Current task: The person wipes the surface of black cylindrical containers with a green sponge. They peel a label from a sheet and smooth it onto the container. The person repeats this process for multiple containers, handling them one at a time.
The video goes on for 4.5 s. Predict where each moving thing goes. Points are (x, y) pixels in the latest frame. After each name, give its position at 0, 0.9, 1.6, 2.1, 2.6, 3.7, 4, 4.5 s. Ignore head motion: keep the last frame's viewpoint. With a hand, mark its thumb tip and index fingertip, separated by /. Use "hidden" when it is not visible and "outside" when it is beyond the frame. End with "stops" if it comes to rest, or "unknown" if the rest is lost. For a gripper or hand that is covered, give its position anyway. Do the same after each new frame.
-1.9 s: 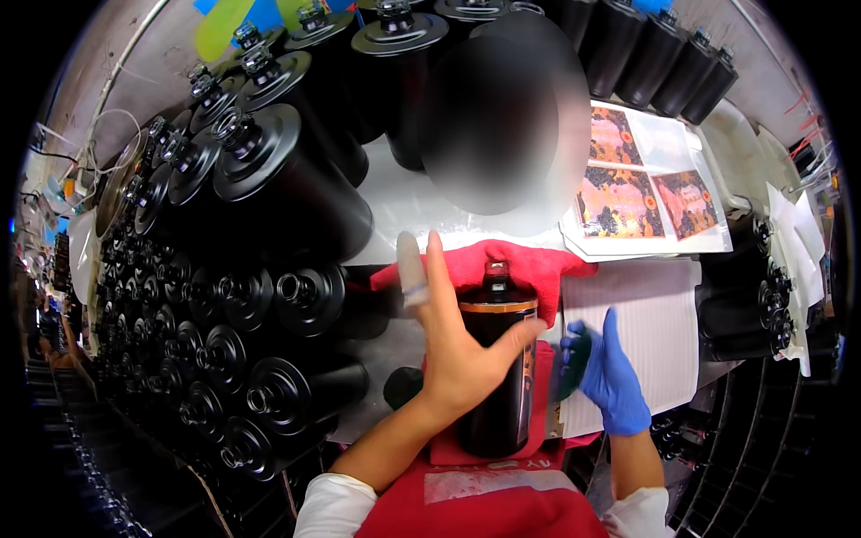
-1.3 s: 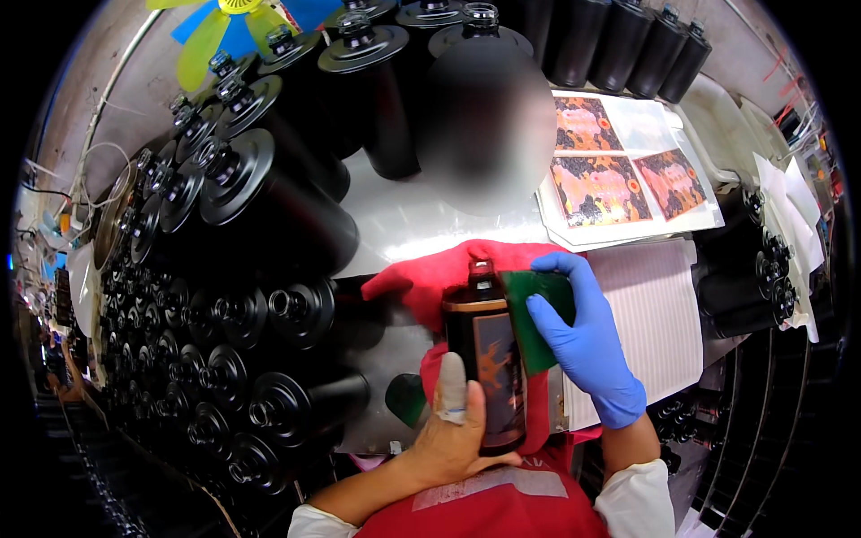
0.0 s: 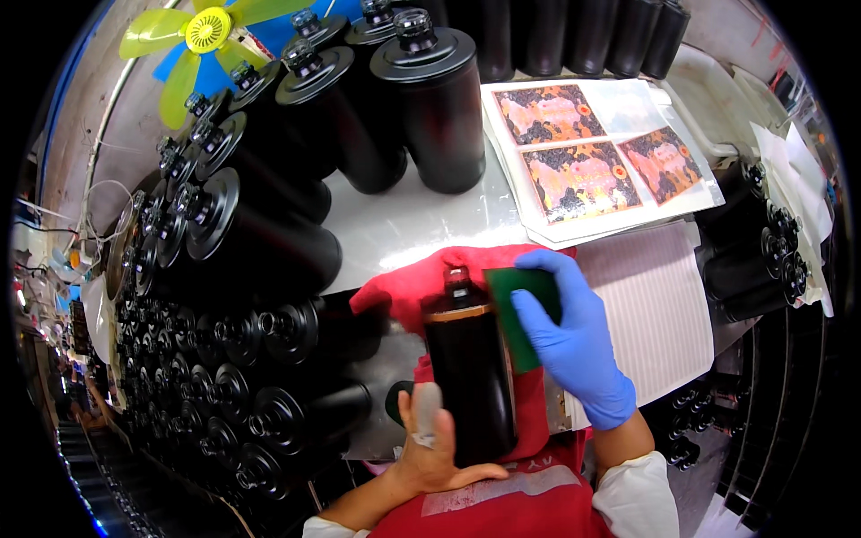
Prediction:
black bottle with decorated label and gold trim: (470, 377) (505, 373) (478, 375) (476, 377) (482, 379) stops
green scraper pad: (519, 313) (562, 353) (619, 401) (647, 425) hidden (702, 402) (700, 378) (697, 371)
translucent white cover sheet: (639, 316) (639, 316) (633, 330) (633, 323) (675, 309) (663, 320) (658, 321) (627, 305)
thin gold trim strip: hidden hidden hidden hidden (669, 309) (667, 363) (654, 348) (628, 317)
left hand: (500, 462)/(451, 401) (526, 427)/(493, 318) (484, 457)/(424, 384) (488, 450)/(434, 387) (491, 438)/(444, 387) (642, 344)/(664, 285) (651, 335)/(652, 307) (587, 302)/(578, 296)
right hand: (520, 296)/(524, 266) (575, 338)/(571, 315) (585, 431)/(591, 421) (634, 384)/(630, 385) (735, 367)/(729, 365) (714, 354)/(714, 347) (694, 330)/(700, 313) (682, 343)/(689, 305)

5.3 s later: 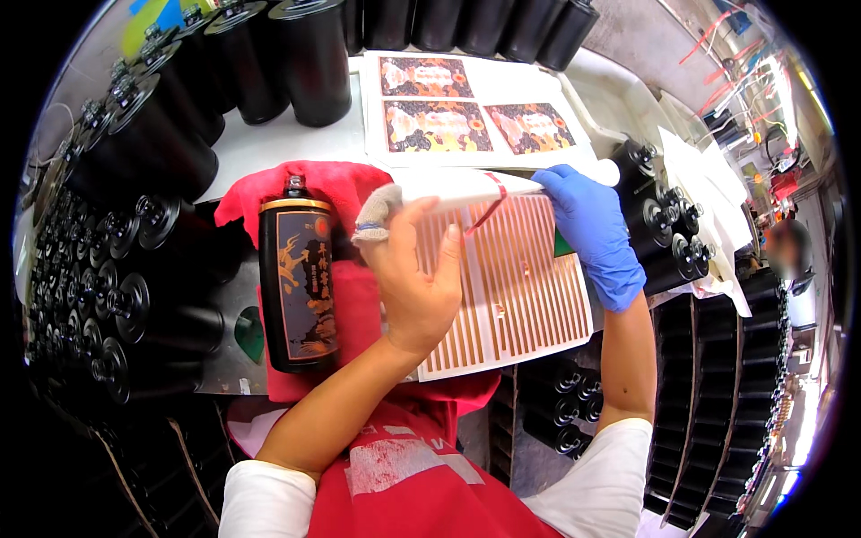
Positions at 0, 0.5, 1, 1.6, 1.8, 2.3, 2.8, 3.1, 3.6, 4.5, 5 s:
green scraper pad: (561, 243) (601, 282) (725, 320) (796, 345) (772, 380) (709, 415) (724, 367) (775, 278) (741, 308) (500, 418) (510, 406)
translucent white cover sheet: (478, 186) (471, 222) (732, 166) (737, 301) (706, 334) (668, 349) (646, 353) (759, 186) hidden hidden hidden
thin gold trim strip: (494, 204) (514, 209) (665, 246) (756, 281) (728, 337) (645, 349) (546, 283) (481, 248) (475, 304) (405, 353) (392, 355)
left hand: (449, 236)/(422, 199) (521, 278)/(503, 246) (511, 367)/(513, 367) (542, 350)/(543, 345) (552, 349)/(555, 342) (625, 355)/(614, 345) (499, 270)/(502, 271) (477, 278)/(475, 278) (464, 355)/(479, 285) (384, 407)/(377, 356) (345, 378)/(376, 409)
right hand: (556, 193)/(543, 179) (606, 215)/(593, 187) (778, 194)/(776, 206) (810, 295)/(809, 272) (780, 330)/(779, 310) (724, 364)/(726, 335) (721, 304)/(716, 289) (783, 241)/(778, 250) (584, 344)/(572, 335) (442, 348)/(442, 341) (447, 358)/(455, 357)

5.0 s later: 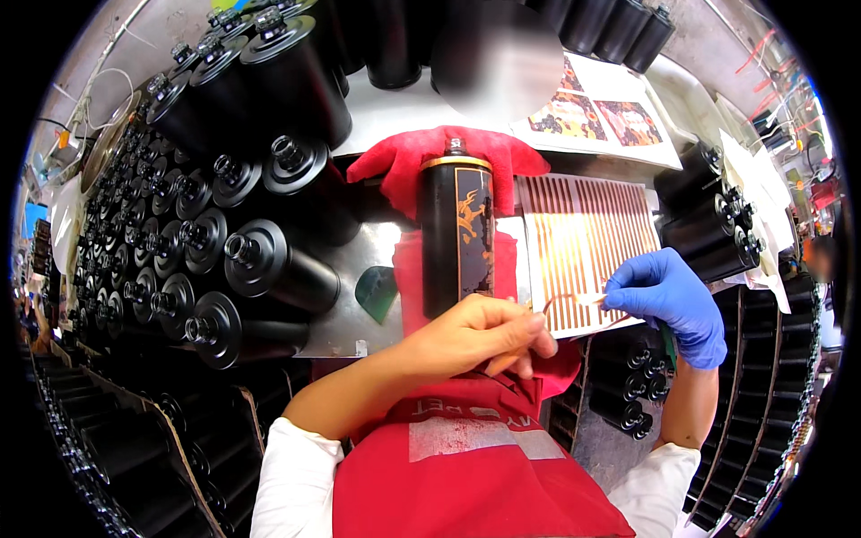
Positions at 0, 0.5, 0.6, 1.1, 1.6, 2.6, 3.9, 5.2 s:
green scraper pad: (641, 353) (647, 344) (647, 342) hidden hidden (606, 353) (593, 344) (566, 354)
thin gold trim strip: (568, 301) (524, 319) (521, 318) (506, 342) (498, 322) (501, 326) (506, 320) (466, 328)
left hand: (541, 319)/(548, 353) (425, 260)/(499, 329) (413, 258)/(495, 331) (443, 342)/(456, 334) (434, 321)/(433, 321) (453, 323)/(424, 253) (488, 330)/(495, 260) (474, 340)/(440, 241)
right hand: (609, 305)/(609, 306) (597, 309)/(594, 309) (596, 306)/(593, 314) (568, 339)/(566, 335) (561, 322)/(562, 320) (561, 323)/(562, 320) (546, 312)/(546, 314) (514, 325)/(514, 325)

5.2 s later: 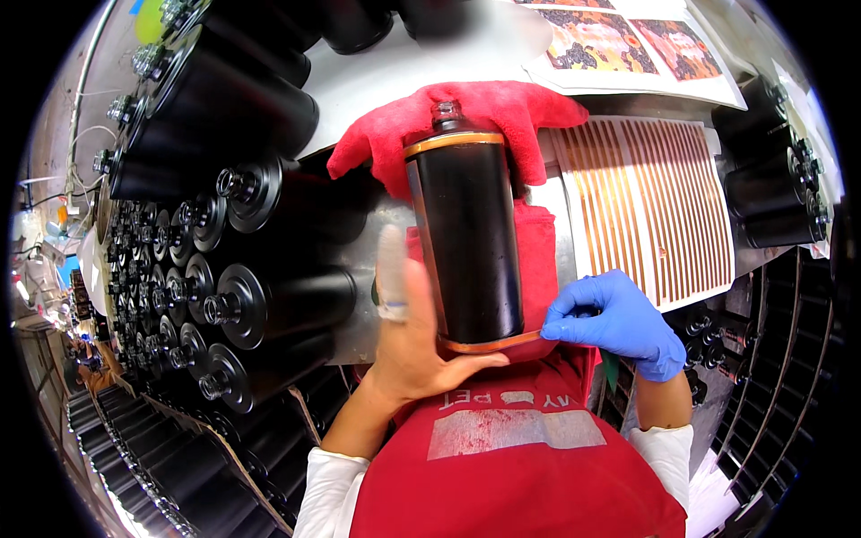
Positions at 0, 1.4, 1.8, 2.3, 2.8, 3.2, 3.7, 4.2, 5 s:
green scraper pad: (609, 367) (588, 385) (590, 379) (575, 378) (573, 376) (607, 287) (592, 338) (532, 357) (548, 332)
thin gold trim strip: (487, 346) (486, 345) (483, 343) (478, 340) (481, 340) (484, 342) (484, 343) (470, 345) (470, 333)
left hand: (500, 354)/(437, 254) (498, 338)/(447, 261) (479, 342)/(419, 257) (488, 338)/(422, 242) (490, 336)/(423, 235) (515, 366)/(423, 242) (502, 336)/(436, 242) (481, 342)/(422, 251) (455, 326)/(398, 247)
right hand: (548, 333)/(549, 328) (521, 338)/(527, 332) (533, 324)/(540, 321) (515, 325)/(524, 323) (516, 326)/(524, 322) (625, 238)/(604, 241) (581, 329)/(600, 307) (534, 335)/(549, 312) (550, 310)/(562, 290)

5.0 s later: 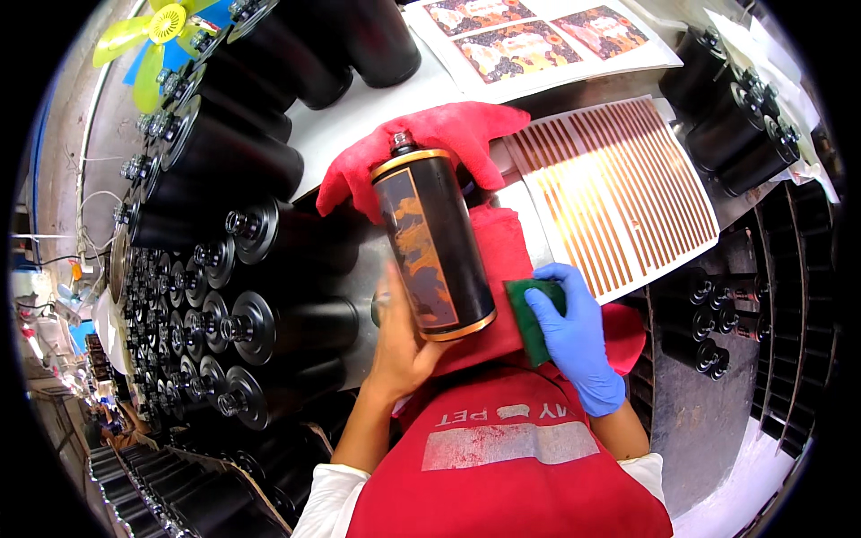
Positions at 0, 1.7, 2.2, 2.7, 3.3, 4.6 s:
black bottle with decorated label and gold trim: (433, 242) (432, 246) (452, 236) (452, 236) (469, 293) hidden
green scraper pad: (534, 317) (525, 328) (670, 282) (477, 183) (587, 307) hidden
left hand: (449, 330)/(383, 261) (455, 348)/(389, 301) (601, 410)/(630, 387) (710, 522)/(705, 505) (378, 396)/(334, 383) (544, 218)/(546, 195)
right hand: (530, 296)/(539, 276) (521, 307)/(530, 287) (669, 213)/(650, 218) (420, 132)/(400, 118) (493, 249)/(510, 233) (747, 366)/(745, 369)

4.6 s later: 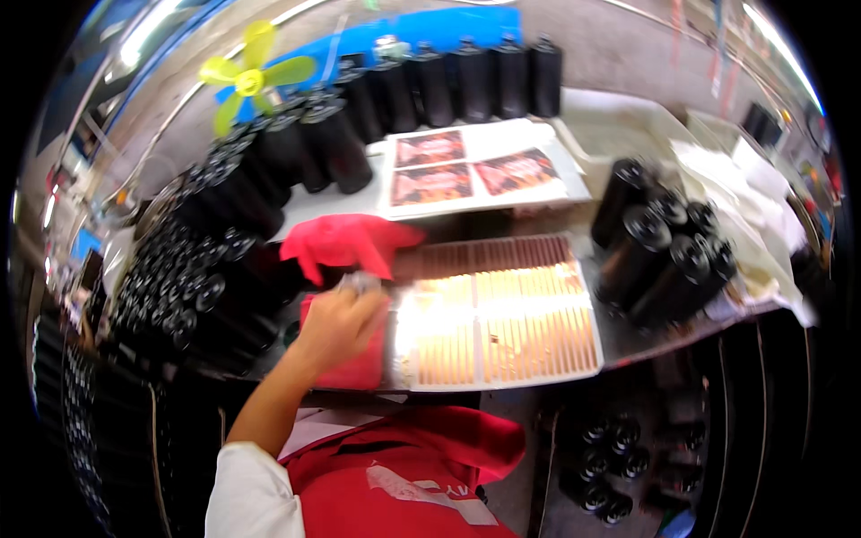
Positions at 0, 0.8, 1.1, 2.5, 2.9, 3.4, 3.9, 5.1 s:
plain black bottle: (339, 145) (306, 260) (364, 312) (350, 311) (346, 309) (302, 276) stops
orange and black printed label: (515, 171) (515, 171) (515, 171) (571, 182) (429, 165) (298, 309) (288, 339) (293, 338)
left hand: (379, 296)/(380, 280) (274, 194)/(267, 198) (325, 286)/(316, 251) (330, 315)/(335, 286) (330, 316)/(329, 282) (284, 306)/(284, 292) (281, 337)/(276, 323) (284, 342)/(275, 326)
right hand: (681, 516)/(679, 519) (438, 325)/(449, 280) (365, 312)/(387, 281) (591, 178)/(602, 182) (440, 160)/(445, 154) (317, 292)/(321, 285) (298, 355)/(302, 321) (306, 348)/(313, 315)

